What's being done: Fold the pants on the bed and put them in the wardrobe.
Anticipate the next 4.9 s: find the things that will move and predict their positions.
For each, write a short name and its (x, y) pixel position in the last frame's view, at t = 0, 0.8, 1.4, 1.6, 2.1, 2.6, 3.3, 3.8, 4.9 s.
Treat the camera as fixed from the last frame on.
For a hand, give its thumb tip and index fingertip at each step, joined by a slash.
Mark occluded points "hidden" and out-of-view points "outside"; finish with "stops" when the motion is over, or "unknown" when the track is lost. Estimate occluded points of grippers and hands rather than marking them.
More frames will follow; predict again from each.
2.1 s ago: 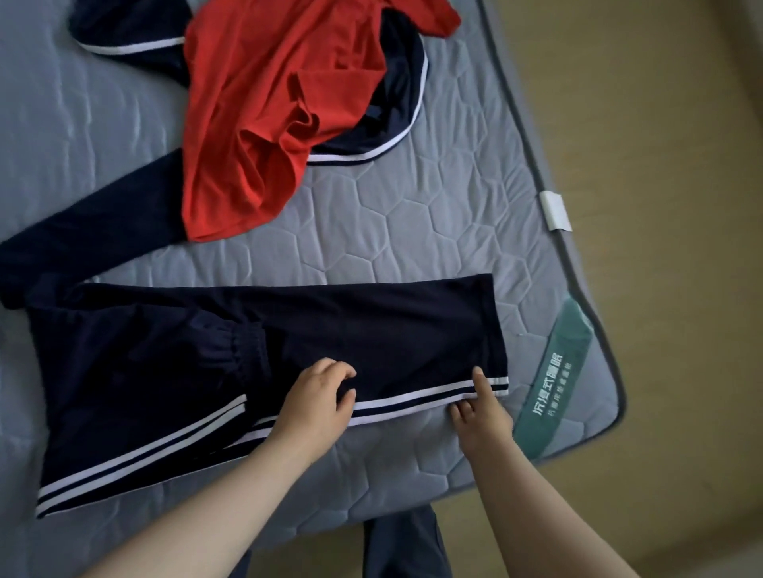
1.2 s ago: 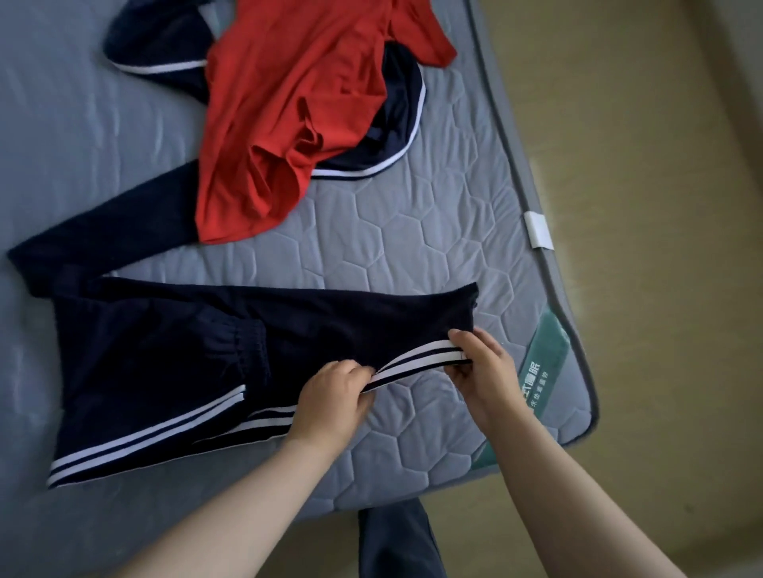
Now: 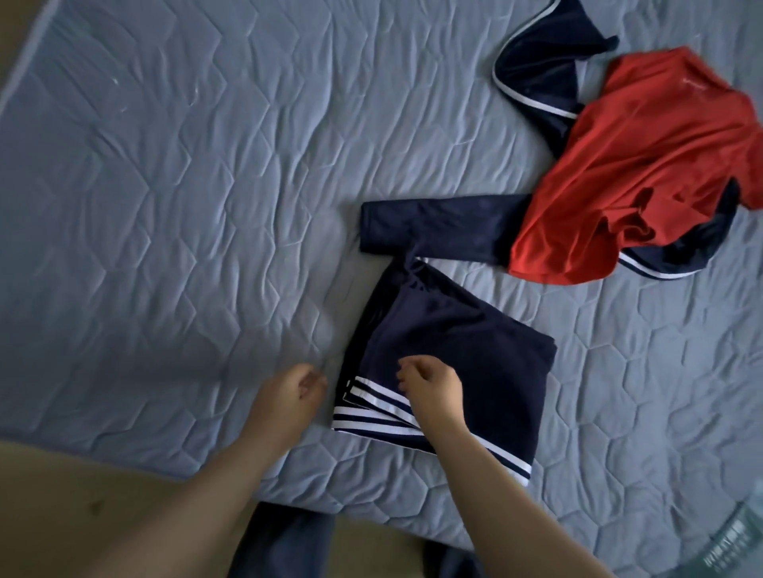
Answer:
navy pants with white stripes: (447, 364) (464, 372) outside hidden hidden hidden hidden hidden hidden
left hand: (323, 380)/(319, 386) (397, 348)/(385, 346) (406, 335)/(413, 272) unknown
right hand: (409, 366)/(399, 363) (510, 389)/(526, 394) outside unknown

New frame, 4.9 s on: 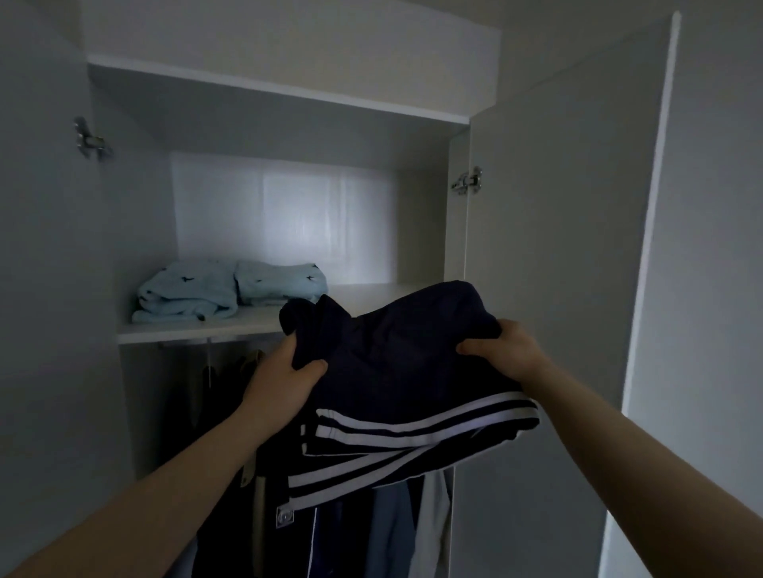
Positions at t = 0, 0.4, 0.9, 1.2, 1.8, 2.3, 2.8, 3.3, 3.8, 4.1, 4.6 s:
navy pants with white stripes: (399, 381) (399, 303) (387, 281) (384, 293) (380, 290) (373, 286) (362, 281) (359, 279) (357, 261) (346, 268) hidden
left hand: (327, 357)/(325, 329) (349, 287)/(344, 264) (348, 273)/(347, 275) (353, 283)/(341, 283) (363, 296)/(361, 300) (369, 301)/(351, 305) (364, 294)/(348, 291) (359, 292)/(344, 292) (374, 276)/(372, 273) (405, 287)/(408, 281) (578, 364)/(583, 356)
right hand: (456, 346)/(464, 335) (430, 283)/(435, 277) (408, 264)/(416, 260) (397, 279)/(399, 269) (375, 295)/(392, 298) (378, 281)/(384, 285) (382, 294)/(386, 295) (377, 289)/(380, 289) (391, 276)/(394, 269) (425, 288)/(428, 282) (638, 382)/(641, 366)

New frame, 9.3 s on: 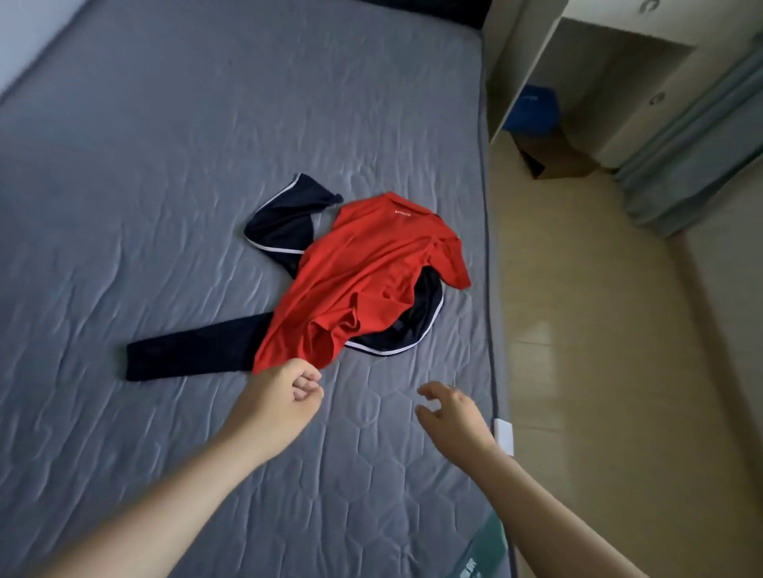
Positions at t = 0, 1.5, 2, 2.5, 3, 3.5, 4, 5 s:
navy pants with white stripes: (408, 319) (379, 410) (410, 359) (546, 234) hidden hidden hidden hidden
left hand: (315, 388)/(322, 383) (346, 431)/(343, 415) (326, 416)/(333, 414) (342, 69)/(339, 64) unknown
right hand: (420, 405)/(418, 388) (399, 402)/(419, 397) (445, 337)/(442, 330) outside unknown

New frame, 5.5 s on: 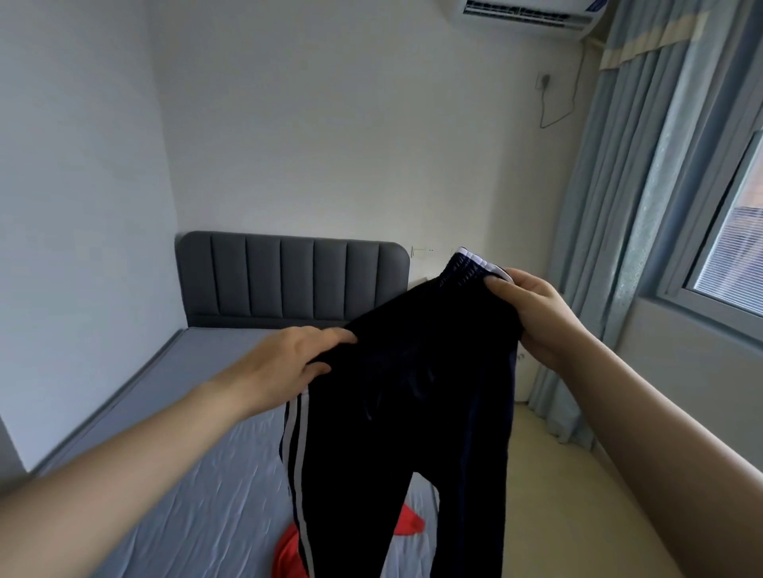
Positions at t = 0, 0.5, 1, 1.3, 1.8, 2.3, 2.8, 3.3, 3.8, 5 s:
navy pants with white stripes: (408, 417) (408, 425) (399, 427) (393, 433) (392, 428) (413, 410) (407, 404) (358, 403) (314, 407) (291, 415)
left hand: (329, 366)/(356, 342) (333, 386)/(334, 372) (389, 344)/(400, 348) (394, 328)/(407, 328) (389, 303)/(405, 286) (371, 360)/(376, 317) (383, 366)/(378, 339) (335, 312)/(327, 299) (329, 283)/(335, 271) (299, 252)/(304, 248)
right hand: (484, 281)/(471, 275) (477, 264)/(461, 270) (477, 268)/(464, 275) (457, 291)/(464, 297) (420, 327)/(408, 314) (433, 294)/(414, 294) (426, 289)/(410, 293) (399, 296)/(383, 296) (390, 326)/(378, 329) (331, 377)/(293, 427)

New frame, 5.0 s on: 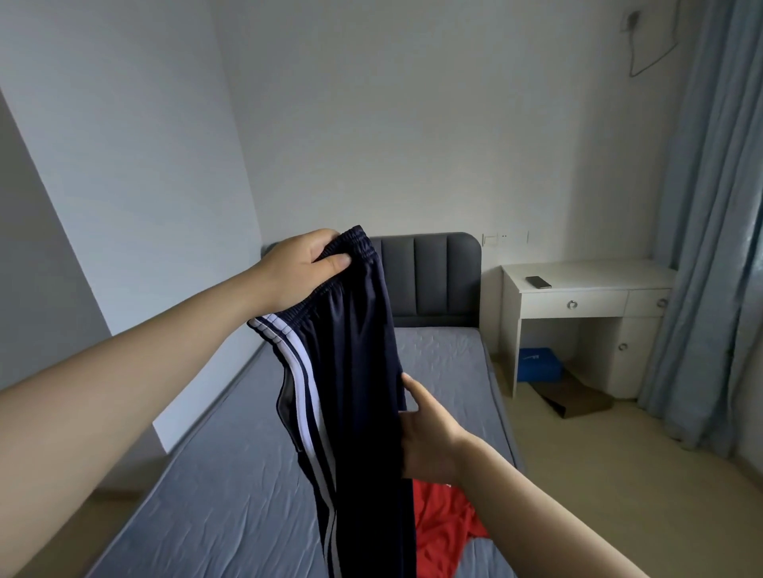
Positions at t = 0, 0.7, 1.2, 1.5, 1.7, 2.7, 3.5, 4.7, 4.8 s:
navy pants with white stripes: (352, 417) (345, 431) (363, 449) (387, 442) (408, 445) outside outside outside outside
left hand: (347, 254)/(353, 250) (313, 266)/(321, 256) (282, 296)/(284, 298) (296, 308)/(288, 318) (301, 293)/(283, 310) (737, 357)/(708, 352) (321, 549)/(297, 563) outside outside
right hand: (392, 378)/(357, 428) (372, 415)/(336, 484) (426, 415)/(423, 407) (457, 397)/(464, 392) (472, 413)/(468, 404) outside (465, 574)/outside outside outside

